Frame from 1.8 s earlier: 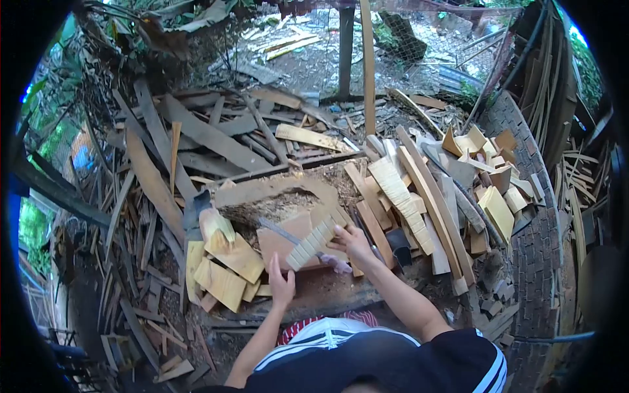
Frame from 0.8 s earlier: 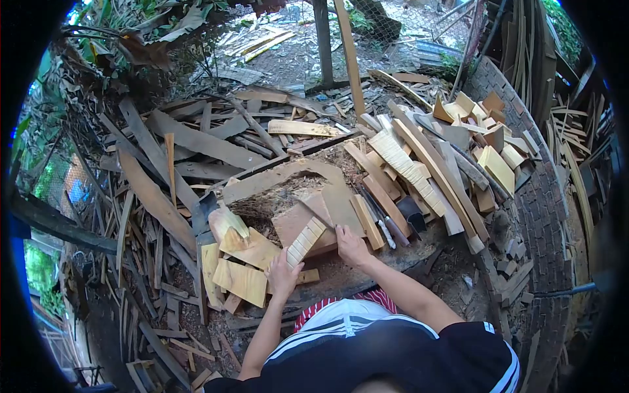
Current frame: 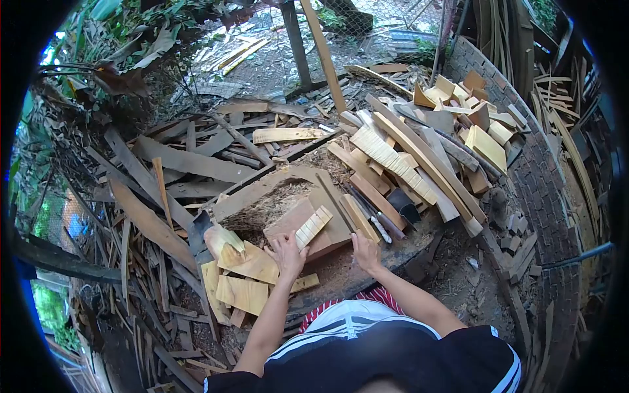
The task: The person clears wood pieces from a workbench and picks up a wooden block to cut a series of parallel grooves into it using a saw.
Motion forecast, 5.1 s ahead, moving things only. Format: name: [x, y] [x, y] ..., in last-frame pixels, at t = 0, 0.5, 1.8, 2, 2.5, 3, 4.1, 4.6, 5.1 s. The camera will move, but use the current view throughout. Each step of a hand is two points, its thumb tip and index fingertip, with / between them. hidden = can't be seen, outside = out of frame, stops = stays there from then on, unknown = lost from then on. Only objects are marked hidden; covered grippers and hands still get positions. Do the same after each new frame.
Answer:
hand saw: [343, 216] [347, 217] [332, 218] [340, 228] [340, 227] [331, 215] [338, 224] [333, 218] [328, 212]
left hand: [307, 251]/[292, 232] [312, 239]/[306, 218] [324, 229]/[313, 211] stops
right hand: [353, 235]/[356, 238] [354, 231]/[356, 235] [345, 234]/[349, 236] [351, 244]/[355, 246] [351, 244]/[355, 245] [343, 236]/[347, 236] [348, 242]/[353, 244] [343, 237]/[348, 238] [340, 231]/[344, 232]

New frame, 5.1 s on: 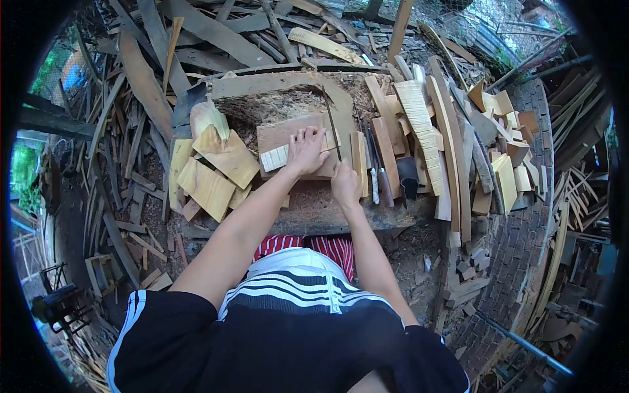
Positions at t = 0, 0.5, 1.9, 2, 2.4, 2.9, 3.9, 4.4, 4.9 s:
hand saw: [336, 140] [335, 139] [336, 144] [339, 157] [337, 145] [337, 145] [337, 145] [337, 148] [339, 155]
right hand: [339, 167]/[343, 170] [339, 165]/[342, 169] [338, 169]/[342, 173] [340, 181]/[344, 184] [338, 169]/[343, 170] [339, 168]/[342, 172] [337, 169]/[341, 171] [340, 172]/[343, 174] [341, 180]/[345, 183]

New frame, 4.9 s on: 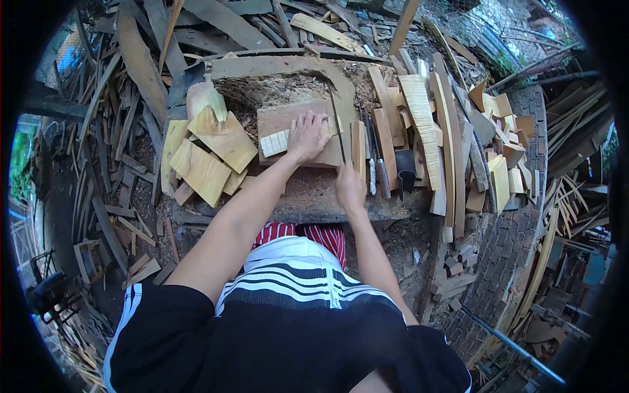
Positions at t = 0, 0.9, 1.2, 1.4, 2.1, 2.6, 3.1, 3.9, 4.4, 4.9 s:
hand saw: [341, 143] [339, 131] [342, 149] [340, 137] [343, 158] [344, 159] [344, 158] [342, 145] stops
right hand: [342, 169]/[345, 171] [340, 157]/[343, 160] [342, 174]/[345, 175] [340, 161]/[343, 165] [344, 184]/[347, 187] [344, 185]/[347, 187] [344, 184]/[347, 185] [341, 167]/[345, 170] [341, 166]/[344, 168] [343, 171]/[345, 175]

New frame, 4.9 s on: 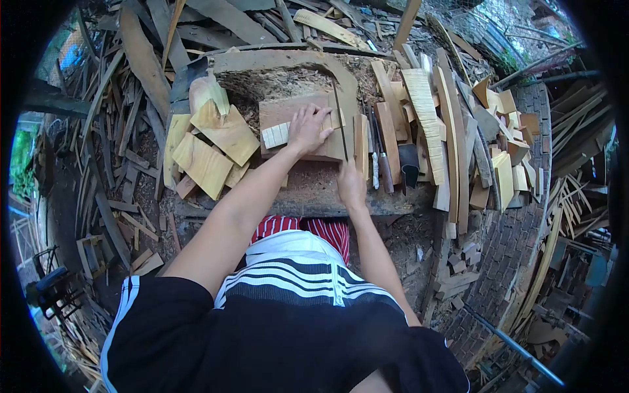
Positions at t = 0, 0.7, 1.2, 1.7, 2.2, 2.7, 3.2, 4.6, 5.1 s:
left hand: [330, 131]/[329, 110] [330, 131]/[330, 110] [330, 131]/[330, 109] [331, 133]/[331, 112] [331, 132]/[331, 111] [335, 138]/[336, 117] [334, 128]/[335, 108] [333, 105]/[327, 108] [333, 106]/[327, 108]

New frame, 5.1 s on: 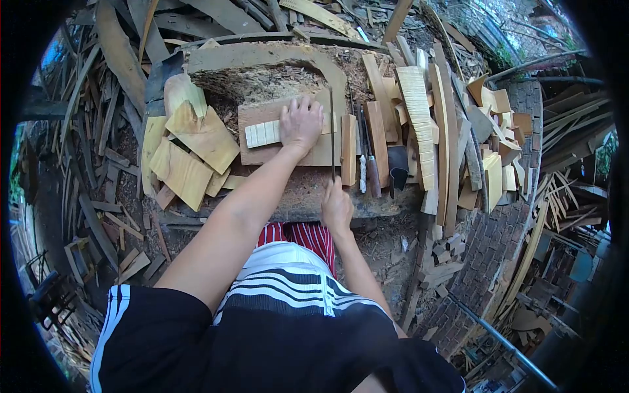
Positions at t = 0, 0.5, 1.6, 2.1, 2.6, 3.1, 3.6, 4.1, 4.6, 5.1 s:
pale grooved wooden block: [290, 129] [290, 129] [291, 128] [291, 129] [291, 128] [290, 141] stops
hand saw: [333, 152] [334, 158] [333, 131] [332, 128] [333, 129] [330, 139] [329, 130] [329, 133] [331, 149] [333, 157]
left hand: [320, 110]/[313, 111] [321, 110]/[313, 112] [322, 110]/[314, 111] [322, 108]/[314, 110] [321, 110]/[315, 108] [315, 118]/[316, 109] [314, 117]/[312, 111] [313, 117]/[312, 111] [308, 118]/[306, 116] [309, 119]/[308, 116]
right hand: [329, 176]/[333, 177] [330, 185]/[334, 184] [331, 159]/[334, 159] [329, 155]/[333, 156] [329, 155]/[333, 158] [329, 162]/[333, 165] [328, 157]/[333, 156] [326, 157]/[333, 154] [328, 174]/[331, 175] [331, 184]/[335, 182]

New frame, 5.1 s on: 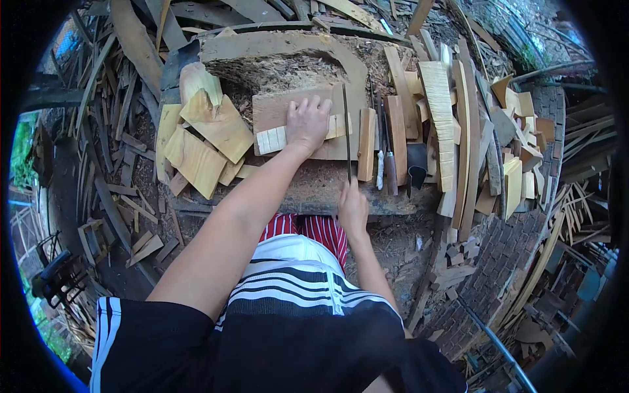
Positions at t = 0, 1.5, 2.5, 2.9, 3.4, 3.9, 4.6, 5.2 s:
hand saw: [349, 151] [349, 152] [348, 145] [349, 156] [350, 157] [350, 152] [345, 118] [347, 137]
right hand: [345, 179]/[349, 177] [346, 178]/[348, 178] [345, 173]/[348, 171] [345, 185]/[349, 182] [345, 185]/[349, 183] [348, 180]/[350, 181] [345, 146]/[348, 148] [347, 166]/[349, 166]

